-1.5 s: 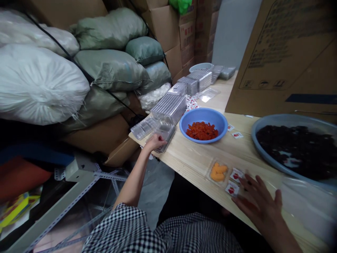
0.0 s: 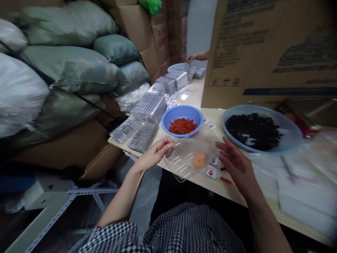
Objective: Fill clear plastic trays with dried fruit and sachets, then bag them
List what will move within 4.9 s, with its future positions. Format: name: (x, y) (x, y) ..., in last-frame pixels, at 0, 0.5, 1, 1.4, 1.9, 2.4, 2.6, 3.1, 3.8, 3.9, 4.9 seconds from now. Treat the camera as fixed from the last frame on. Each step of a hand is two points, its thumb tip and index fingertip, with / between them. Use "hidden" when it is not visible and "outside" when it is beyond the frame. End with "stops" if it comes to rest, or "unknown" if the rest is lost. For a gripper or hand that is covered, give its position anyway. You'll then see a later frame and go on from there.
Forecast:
clear tray of dried fruit and sachets: (212, 167) (212, 167) (212, 167) (212, 167) (211, 157) (208, 157) (210, 159) (221, 170) (208, 161) stops
clear plastic lid: (189, 157) (217, 163) (213, 163) (212, 159) (209, 156) (207, 156) (210, 158) (221, 169) (208, 161) stops
clear plastic bag: hidden hidden hidden hidden hidden hidden hidden hidden (328, 208) (329, 210) (318, 210)
left hand: (174, 144)/(172, 148) (200, 164)/(198, 163) (195, 156)/(196, 151) (200, 154)/(204, 145) (197, 154)/(197, 144) unknown
right hand: (220, 157)/(221, 144) (243, 170)/(244, 172) (232, 176)/(236, 171) (227, 163)/(223, 155) (254, 178)/(256, 171) (222, 160)/(227, 152) (223, 156)/(231, 150) (254, 171)/(254, 163) (297, 201)/(294, 201) (291, 197)/(298, 203) (281, 189)/(281, 195)

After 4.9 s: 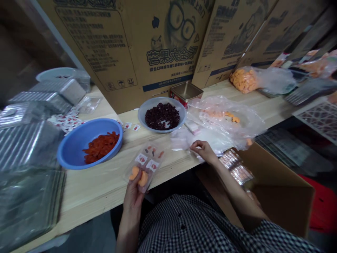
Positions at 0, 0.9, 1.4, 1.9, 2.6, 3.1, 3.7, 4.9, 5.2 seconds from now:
clear tray of dried fruit and sachets: (146, 164) (146, 173) (146, 172) (149, 170) (151, 168) (155, 173) (153, 170) (148, 178) (150, 173)
clear plastic lid: (146, 163) (148, 171) (149, 170) (151, 168) (153, 166) (156, 171) (155, 168) (150, 175) (152, 170)
clear plastic bag: (203, 145) (173, 146) (173, 144) (177, 144) (179, 144) (177, 144) (178, 142) (172, 145) (173, 143)
left hand: (143, 171)/(141, 164) (146, 181)/(143, 176) (146, 180)/(145, 171) (147, 176)/(148, 171) (151, 174)/(150, 170) (156, 179)/(154, 176) (151, 174)/(148, 168) (149, 182)/(149, 178) (150, 179)/(149, 174)
right hand: (189, 147)/(191, 150) (160, 154)/(162, 155) (163, 147)/(163, 149) (166, 146)/(166, 147) (173, 155)/(172, 155) (169, 152)/(169, 151) (164, 145)/(165, 149) (158, 149)/(159, 151) (160, 147)/(160, 149)

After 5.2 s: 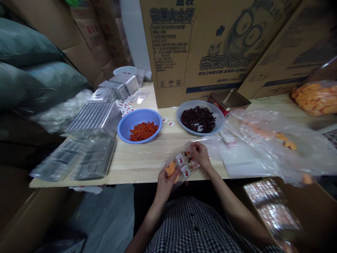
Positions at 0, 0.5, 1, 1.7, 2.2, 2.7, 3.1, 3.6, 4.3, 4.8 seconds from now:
clear tray of dried fruit and sachets: (181, 165) (186, 165) (184, 165) (187, 168) (189, 162) (189, 158) (189, 159) stops
clear plastic lid: (181, 164) (186, 165) (184, 164) (187, 167) (189, 162) (189, 157) (189, 158) stops
clear plastic bag: (206, 147) (212, 147) (209, 148) (210, 148) (215, 144) (215, 143) (213, 144) (214, 143) (209, 144) (209, 147)
left hand: (179, 171)/(177, 166) (184, 170)/(179, 163) (183, 169)/(181, 165) (184, 171)/(182, 168) (188, 166)/(184, 163) (187, 162)/(184, 159) (186, 162)/(183, 159) (186, 162)/(183, 159) (186, 164)/(182, 161) (187, 166)/(184, 164)
right hand: (192, 147)/(191, 149) (195, 149)/(192, 148) (196, 155)/(194, 149) (203, 160)/(200, 156) (206, 157)/(207, 152) (212, 156)/(210, 156) (204, 152)/(204, 154) (209, 154)/(206, 155) (203, 157)/(202, 157) (200, 155)/(201, 149)

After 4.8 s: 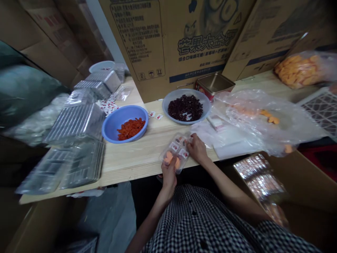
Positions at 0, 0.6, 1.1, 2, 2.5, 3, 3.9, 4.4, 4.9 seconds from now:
clear tray of dried fruit and sachets: (177, 151) (184, 153) (183, 155) (178, 152) (177, 156) (177, 152) (176, 152) (174, 150) (171, 150)
clear plastic lid: (177, 150) (184, 152) (182, 154) (178, 151) (177, 155) (177, 152) (176, 151) (173, 149) (171, 149)
clear plastic bag: (197, 134) (207, 136) (201, 137) (193, 138) (190, 141) (187, 139) (179, 147) (174, 151) (169, 152)
left hand: (176, 156)/(175, 155) (182, 158)/(179, 153) (182, 158)/(179, 155) (176, 158)/(174, 154) (176, 161)/(174, 158) (178, 158)/(174, 154) (172, 166)/(172, 162) (165, 165)/(168, 168) (156, 163)/(153, 161)
right hand: (190, 143)/(190, 138) (193, 133)/(192, 135) (187, 137)/(186, 138) (192, 152)/(191, 154) (187, 152)/(186, 150) (179, 140)/(178, 142) (178, 165)/(178, 168) (171, 174)/(171, 176) (175, 167)/(175, 172)

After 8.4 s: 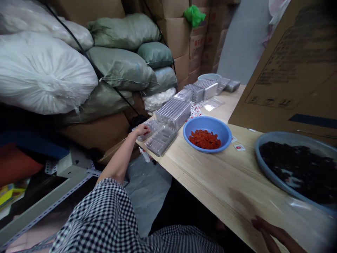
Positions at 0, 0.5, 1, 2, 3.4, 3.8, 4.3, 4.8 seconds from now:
clear plastic compartment tray: (146, 129) (147, 127) (160, 102) (239, 191) stops
red dried fruit piece: hidden hidden hidden (204, 139) (258, 192) (257, 195) stops
dark dried fruit piece: hidden hidden hidden (293, 174) (279, 194) (262, 192) stops
red dried fruit piece: hidden hidden hidden hidden hidden hidden (205, 134) (231, 145)
dark dried fruit piece: hidden hidden hidden hidden hidden hidden (286, 174) (309, 172)
left hand: (151, 132)/(148, 134) (149, 130)/(149, 130) (146, 113)/(150, 112) (202, 140)/(202, 138) (253, 191)/(255, 192) (213, 140)/(213, 136) (208, 134)/(204, 136) (229, 151)/(229, 147)

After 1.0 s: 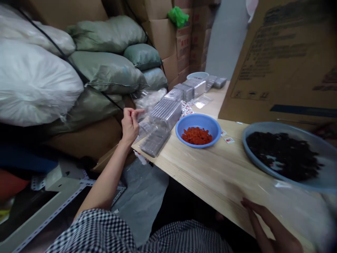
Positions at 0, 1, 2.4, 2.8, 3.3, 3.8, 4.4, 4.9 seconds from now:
clear plastic compartment tray: (149, 103) (232, 180) stops
red dried fruit piece: hidden (197, 135) (248, 179) stops
dark dried fruit piece: hidden (277, 159) (266, 178) (251, 178) stops
red dried fruit piece: hidden hidden hidden hidden (197, 130) (221, 139) (246, 190) (246, 190)
dark dried fruit piece: hidden hidden hidden hidden (272, 159) (290, 155) (250, 188) (254, 190)
left hand: (137, 115)/(141, 113) (196, 136)/(195, 135) (244, 178)/(246, 180) (205, 135)/(205, 131) (200, 130)/(196, 132) (220, 144)/(220, 140) (222, 152)/(223, 151) (198, 134)/(196, 133)
right hand: (256, 225)/(249, 206) (276, 161)/(274, 157) (265, 178)/(266, 178) (272, 186)/(264, 182) (273, 165)/(272, 161) (289, 162)/(284, 155) (252, 190)/(245, 190) (278, 194)/(270, 189)

